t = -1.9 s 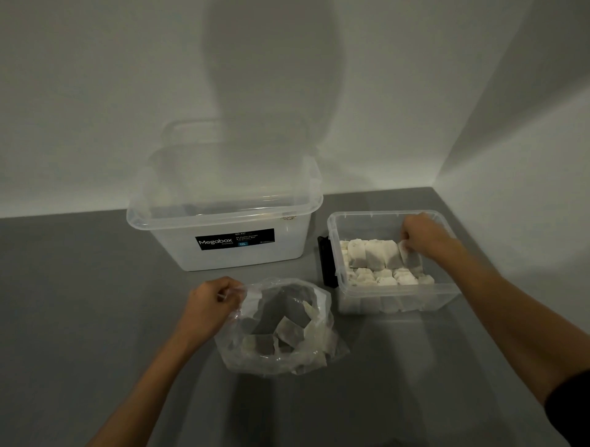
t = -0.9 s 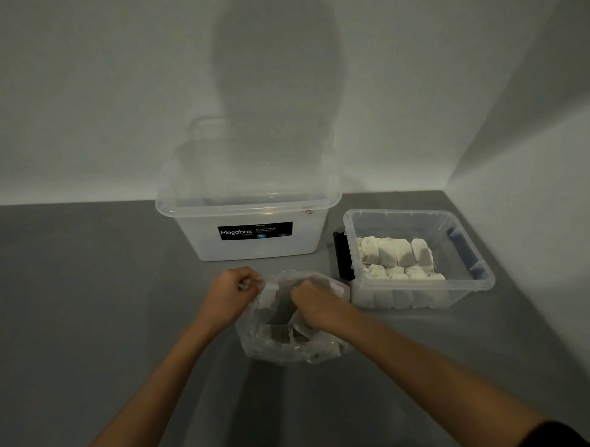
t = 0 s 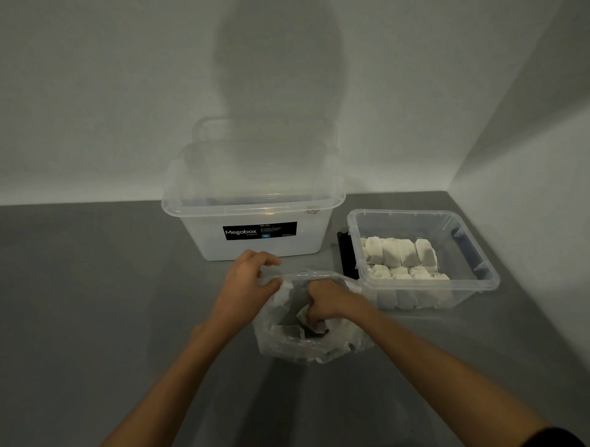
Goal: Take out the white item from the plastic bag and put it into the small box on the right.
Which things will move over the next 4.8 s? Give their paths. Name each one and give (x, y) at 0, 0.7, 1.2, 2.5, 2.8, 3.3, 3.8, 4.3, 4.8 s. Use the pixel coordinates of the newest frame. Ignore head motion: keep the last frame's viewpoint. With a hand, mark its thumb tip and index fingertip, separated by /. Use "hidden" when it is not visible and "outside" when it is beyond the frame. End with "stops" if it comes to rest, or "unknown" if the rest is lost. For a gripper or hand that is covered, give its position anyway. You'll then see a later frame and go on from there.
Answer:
clear plastic bag: (309, 323) (309, 323) (309, 323) (309, 323) (309, 323) (305, 335) (299, 318) (310, 324) (307, 326)
white tea bag: (310, 319) (327, 270) (328, 246) (378, 251) stops
white tea bag: hidden hidden hidden hidden hidden hidden hidden (301, 321) (311, 278)
left hand: (280, 276)/(280, 260) (315, 276)/(320, 279) (332, 261)/(329, 250) (355, 233)/(358, 228) (337, 246)/(343, 242) (299, 303)/(302, 293) (298, 328)/(301, 318) (305, 315)/(303, 303) (322, 292)/(313, 276)
right hand: (310, 314)/(316, 311) (330, 254)/(323, 249) (341, 235)/(342, 238) (372, 238)/(378, 241) (366, 202)/(370, 208) (307, 305)/(301, 295) (311, 309)/(315, 301) (323, 282)/(310, 278) (317, 274)/(312, 271)

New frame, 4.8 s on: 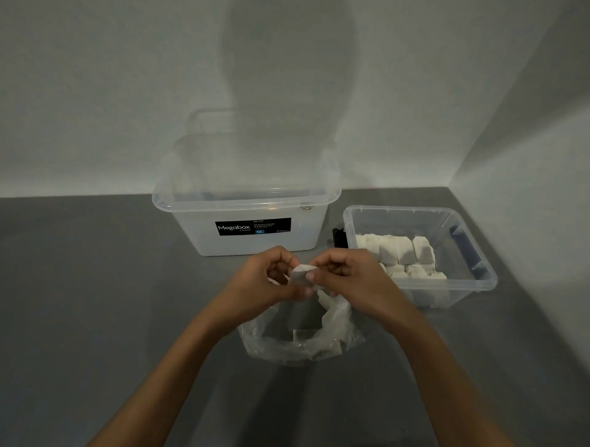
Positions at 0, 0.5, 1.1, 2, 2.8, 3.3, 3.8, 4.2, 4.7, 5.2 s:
white tea bag: (302, 276) (359, 245) (373, 249) (363, 263) stops
white tea bag: hidden hidden hidden hidden hidden (300, 274) (327, 249) (387, 238) (413, 240) (388, 260)
white tea bag: hidden hidden hidden hidden hidden (286, 278) (304, 253) (323, 254) (373, 235) (362, 236)
left hand: (312, 291)/(304, 274) (358, 256)/(361, 253) (360, 233)/(359, 225) (324, 284)/(326, 289) (315, 294)/(317, 295) (282, 272)/(281, 278) (307, 250)/(303, 251) (319, 253)/(318, 252) (367, 231)/(366, 233) (356, 233)/(356, 235)
right hand: (307, 272)/(303, 269) (377, 224)/(364, 220) (381, 244)/(380, 242) (363, 224)/(358, 225) (332, 293)/(322, 282) (331, 271)/(324, 265) (339, 245)/(337, 241) (396, 220)/(388, 218) (415, 221)/(413, 224) (393, 243)/(384, 249)

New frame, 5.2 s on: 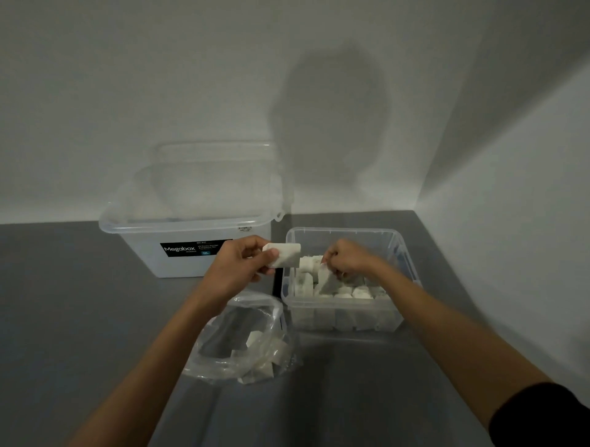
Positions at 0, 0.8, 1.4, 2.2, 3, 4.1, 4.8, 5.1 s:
clear plastic bag: (242, 340) (242, 340) (242, 340) (242, 340) (242, 340) (234, 337) (222, 346) (239, 338)
white tea bag: (282, 254) (291, 258) (326, 227) (340, 251) (341, 281) stops
white tea bag: hidden hidden hidden hidden hidden (237, 340) (225, 310) (229, 309)
left hand: (275, 250)/(277, 253) (283, 254)/(285, 257) (325, 242)/(319, 230) (322, 258)/(320, 247) (298, 253)/(300, 246) (248, 332)/(239, 336) (222, 297)/(226, 308) (244, 347)/(246, 345)
right hand: (334, 263)/(327, 269) (325, 248)/(322, 254) (330, 247)/(327, 244) (342, 235)/(338, 236) (343, 265)/(337, 262) (264, 326)/(262, 316) (246, 313)/(246, 318) (257, 307)/(248, 316)

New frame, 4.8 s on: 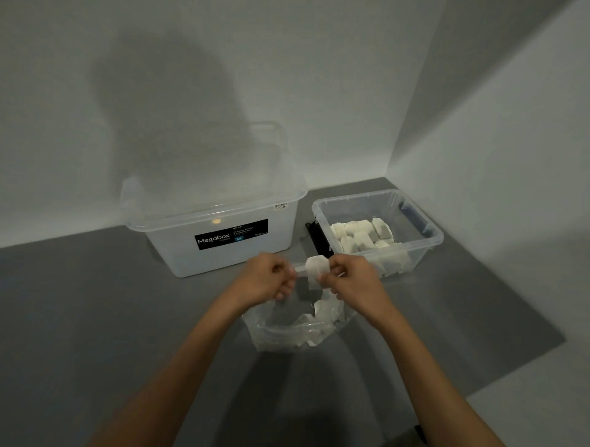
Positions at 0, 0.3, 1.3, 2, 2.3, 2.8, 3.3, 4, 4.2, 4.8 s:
white tea bag: (317, 272) (326, 268) (343, 268) (373, 221) (401, 194) (386, 222) (386, 233) (386, 233) hidden hidden
white tea bag: hidden hidden (291, 287) (330, 238) (356, 223) (369, 217) (374, 217) (372, 231) (371, 234) (370, 244)
left hand: (289, 269)/(295, 278) (305, 314)/(304, 313) (298, 282)/(295, 266) (328, 232)/(323, 209) (354, 214)/(353, 205) (364, 212)/(362, 207) (366, 212)/(364, 208) (373, 208)/(372, 209) (365, 219)/(366, 219) (364, 222)/(365, 219)
right hand: (319, 276)/(324, 279) (331, 267)/(330, 275) (338, 278)/(332, 262) (379, 222)/(376, 212) (409, 195)/(404, 195) (387, 238)/(381, 237) (384, 208)/(382, 214) (386, 199)/(383, 200) (383, 235)/(372, 237) (374, 242)/(373, 240)

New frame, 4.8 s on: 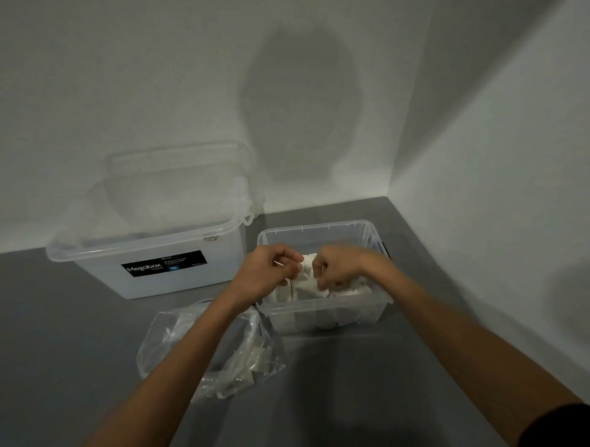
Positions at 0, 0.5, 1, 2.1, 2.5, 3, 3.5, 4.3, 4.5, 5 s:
clear plastic bag: (219, 352) (219, 352) (219, 352) (203, 352) (209, 351) (205, 355) (180, 377) (215, 362) (217, 362) (221, 364)
white tea bag: (310, 289) (347, 265) hidden hidden (329, 277) stops
left hand: (298, 265)/(302, 260) (343, 273)/(341, 276) (325, 259)/(326, 259) (180, 320)/(190, 315) (228, 350)/(228, 354) (242, 355)/(240, 358) (188, 330)/(197, 319) (180, 331)/(180, 330) stops
right hand: (319, 287)/(318, 284) (353, 251)/(345, 254) (350, 254)/(345, 255) (189, 303)/(187, 303) (226, 334)/(225, 335) (232, 339)/(227, 346) (193, 344)/(199, 325) (222, 369)/(227, 361) (224, 366)/(228, 365) (232, 374)/(227, 387)

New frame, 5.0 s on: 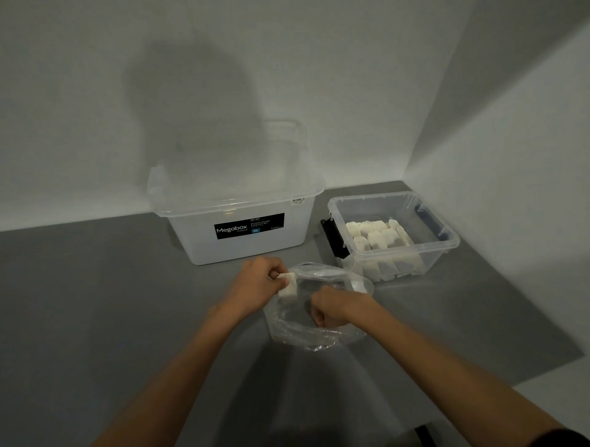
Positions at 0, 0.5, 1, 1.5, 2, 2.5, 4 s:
white tea bag: (287, 285) (284, 270) (301, 252) (324, 213) (371, 198) (370, 206) (374, 244)
white tea bag: hidden (312, 292) (317, 242) (341, 215) (413, 199) (356, 249) (353, 254)
left hand: (286, 280)/(288, 279) (280, 263)/(278, 260) (318, 252)/(313, 249) (342, 221)/(335, 222) (370, 194)/(370, 177) (366, 202)/(365, 199) (358, 212)/(356, 209)
right hand: (326, 316)/(324, 326) (314, 282)/(310, 282) (319, 243)/(318, 230) (352, 199)/(352, 197) (419, 181)/(413, 181) (361, 244)/(358, 243) (375, 250)/(372, 245)

